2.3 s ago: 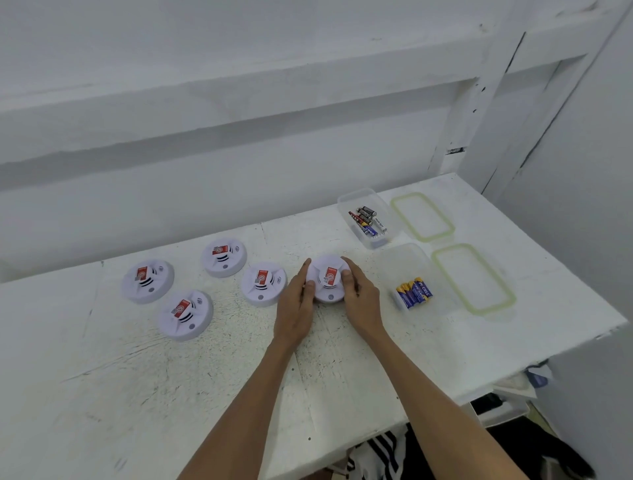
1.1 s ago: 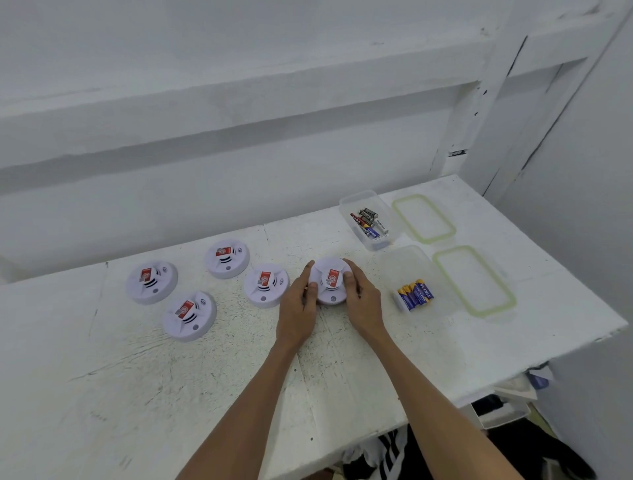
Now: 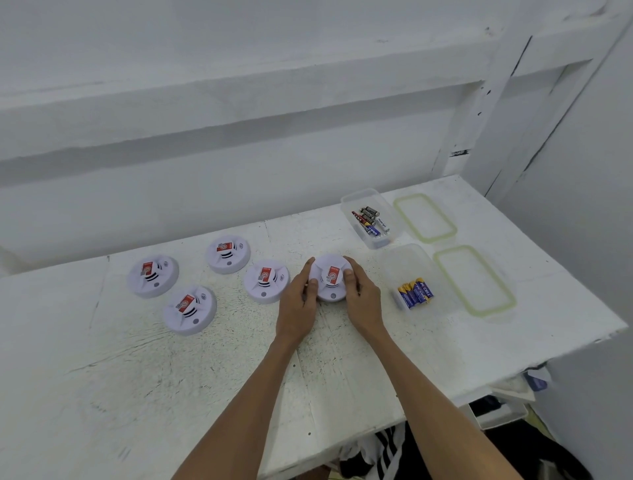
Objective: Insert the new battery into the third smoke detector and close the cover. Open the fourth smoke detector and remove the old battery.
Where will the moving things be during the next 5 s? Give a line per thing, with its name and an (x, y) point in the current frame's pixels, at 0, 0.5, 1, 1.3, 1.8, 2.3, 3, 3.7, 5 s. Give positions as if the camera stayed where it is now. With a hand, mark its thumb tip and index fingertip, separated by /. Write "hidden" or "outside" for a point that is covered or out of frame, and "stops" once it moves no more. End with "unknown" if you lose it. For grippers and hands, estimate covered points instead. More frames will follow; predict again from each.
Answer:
white round smoke detector: (331, 277) (331, 277) (331, 276) (331, 277) (321, 253) (284, 236) stops
white round smoke detector: (189, 309) (189, 309) (189, 309) (189, 309) (189, 309) (189, 309) (187, 310) (186, 310) (329, 304)
left hand: (315, 278)/(311, 260) (316, 277)/(311, 259) (316, 277)/(311, 260) (316, 277)/(310, 259) (332, 269)/(320, 242) (293, 253)/(272, 247) (246, 272)/(241, 252) (192, 340)/(166, 304) (344, 323)/(313, 286)
right hand: (349, 269)/(345, 258) (348, 269)/(345, 257) (348, 269)/(345, 257) (349, 269)/(345, 257) (341, 247)/(343, 249) (312, 242)/(311, 228) (287, 258)/(274, 248) (209, 321)/(211, 291) (338, 296)/(353, 281)

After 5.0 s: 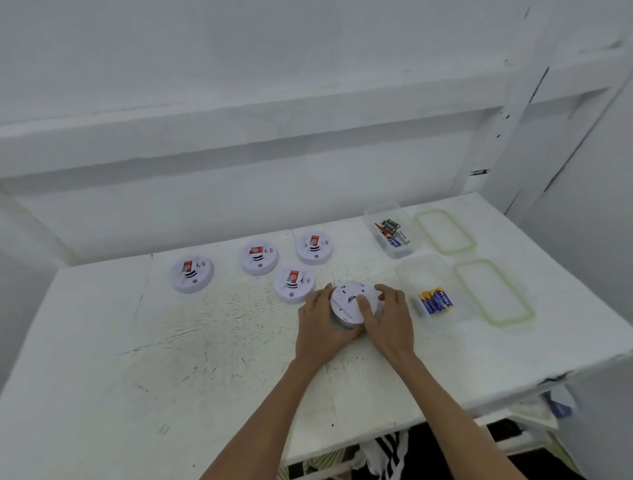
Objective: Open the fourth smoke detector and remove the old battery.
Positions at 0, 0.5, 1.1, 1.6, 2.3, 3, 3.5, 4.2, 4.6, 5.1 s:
white detector back cover: (354, 301) (351, 303) (351, 304) (350, 303) (375, 283) (381, 285) stops
black and silver battery: hidden hidden hidden hidden (352, 300) (352, 300) (352, 300) (358, 300) (360, 298) (378, 294)
left hand: (368, 324)/(338, 289) (361, 322)/(338, 288) (362, 321)/(338, 288) (364, 324)/(343, 292) (360, 324)/(327, 282) (365, 330)/(344, 287) stops
right hand: (362, 299)/(376, 287) (347, 313)/(361, 290) (351, 312)/(358, 290) (348, 313)/(361, 293) (383, 290)/(391, 276) (379, 288)/(380, 300) (382, 298)/(374, 304) (369, 294)/(373, 301) (372, 290)/(372, 300) (373, 296)/(375, 295)

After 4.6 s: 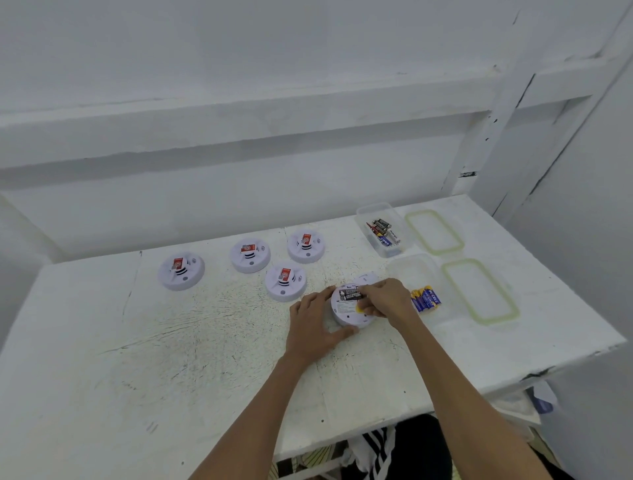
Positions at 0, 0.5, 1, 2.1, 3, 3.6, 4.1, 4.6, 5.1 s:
black and silver battery: (351, 296) (369, 292) (411, 288) (402, 282) stops
black and silver battery: (348, 291) (348, 291) (348, 291) (354, 289) (360, 294) (362, 289) (418, 262) (408, 282) (406, 284)
right hand: (363, 288)/(363, 298) (364, 295)/(366, 294) (418, 291)/(419, 290) (360, 288)/(356, 285) (362, 288)/(369, 288) (360, 292)/(366, 287) (407, 260)/(409, 256) (418, 274)/(409, 273) (418, 273)/(412, 278)

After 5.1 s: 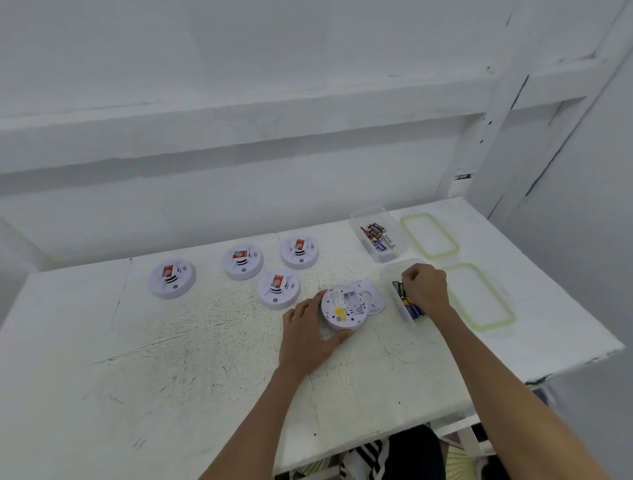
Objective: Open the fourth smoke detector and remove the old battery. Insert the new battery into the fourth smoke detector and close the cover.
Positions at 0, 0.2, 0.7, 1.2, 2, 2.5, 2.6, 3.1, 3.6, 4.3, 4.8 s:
white round smoke detector: (343, 308) (344, 305) (344, 297) (345, 296) stops
black battery: hidden hidden hidden hidden (374, 235) (354, 270) (352, 283) (352, 288) (352, 293) stops
black battery: hidden hidden hidden hidden hidden hidden hidden hidden hidden (372, 231) (363, 248)
left hand: (352, 329)/(324, 290) (351, 328)/(323, 290) (346, 319)/(327, 289) (345, 318)/(329, 288) (345, 317)/(328, 289) stops
right hand: (412, 278)/(406, 283) (413, 273)/(407, 276) (385, 238)/(375, 234) (381, 241)/(372, 237) (367, 240)/(373, 234) (348, 273)/(354, 272) (349, 278)/(353, 277) (350, 306)/(355, 302) (384, 234)/(373, 232) (376, 237)/(371, 241) (359, 248)/(361, 245)

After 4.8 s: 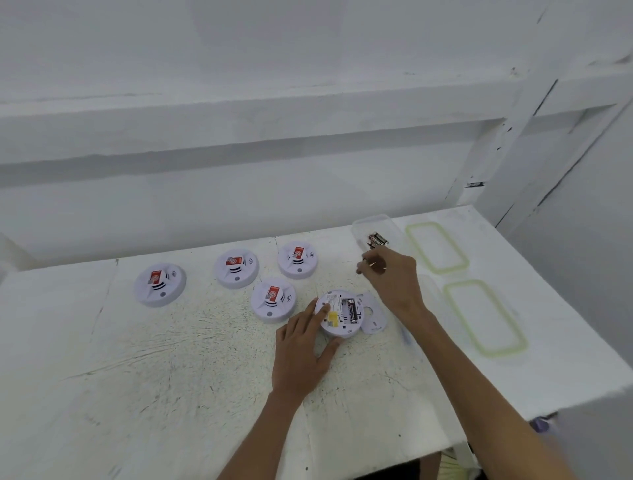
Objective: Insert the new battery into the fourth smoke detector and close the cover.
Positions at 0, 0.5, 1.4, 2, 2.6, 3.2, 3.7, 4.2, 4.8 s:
white detector back cover: (372, 314) (372, 314) (370, 311) (369, 309) (361, 320) (346, 323) (338, 322) stops
black battery: (367, 265) (346, 311) (346, 313) (345, 312) (337, 313) hidden hidden hidden hidden
left hand: (339, 337)/(326, 305) (341, 337)/(326, 305) (340, 339)/(327, 306) (342, 339)/(311, 297) (341, 340)/(318, 301) (345, 348)/(322, 308) stops
right hand: (363, 265)/(365, 261) (347, 323)/(350, 315) (347, 318)/(358, 313) (376, 314)/(369, 298) (351, 334)/(365, 320) (347, 338)/(355, 302) (347, 336)/(341, 288) (345, 333)/(343, 303) (339, 337)/(341, 305)

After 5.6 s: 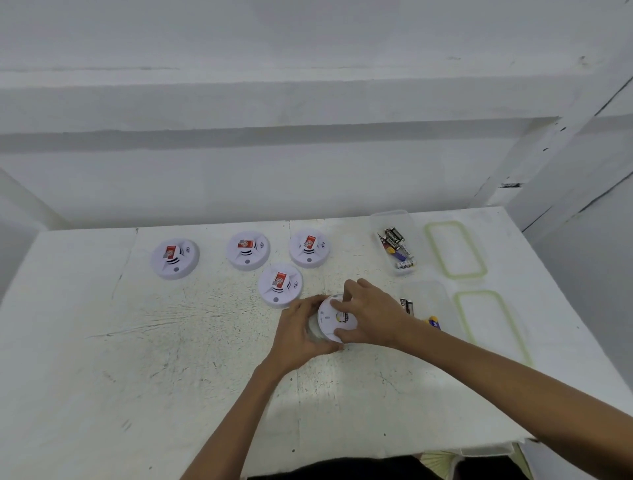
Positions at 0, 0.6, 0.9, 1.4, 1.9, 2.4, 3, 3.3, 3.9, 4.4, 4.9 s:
white round smoke detector: (334, 320) (334, 319) (332, 321) (338, 308) (343, 291) (339, 311) (338, 287) (339, 286) stops
white detector back cover: (337, 317) (336, 316) (333, 318) (338, 299) hidden hidden hidden hidden hidden hidden hidden
left hand: (345, 345)/(330, 299) (350, 349)/(332, 295) (350, 347)/(329, 300) (337, 302)/(331, 298) (323, 301)/(322, 281) (323, 281)/(323, 284) (343, 308)/(320, 267) (343, 306)/(322, 266) (346, 298)/(323, 261) (333, 286)/(318, 259) (325, 284)/(319, 260)
right hand: (335, 335)/(335, 306) (330, 334)/(337, 305) (326, 330)/(328, 293) (354, 314)/(348, 295) (363, 292)/(358, 277) (351, 287)/(347, 291) (357, 285)/(349, 286) (358, 283)/(352, 282) (359, 278)/(354, 276) stops

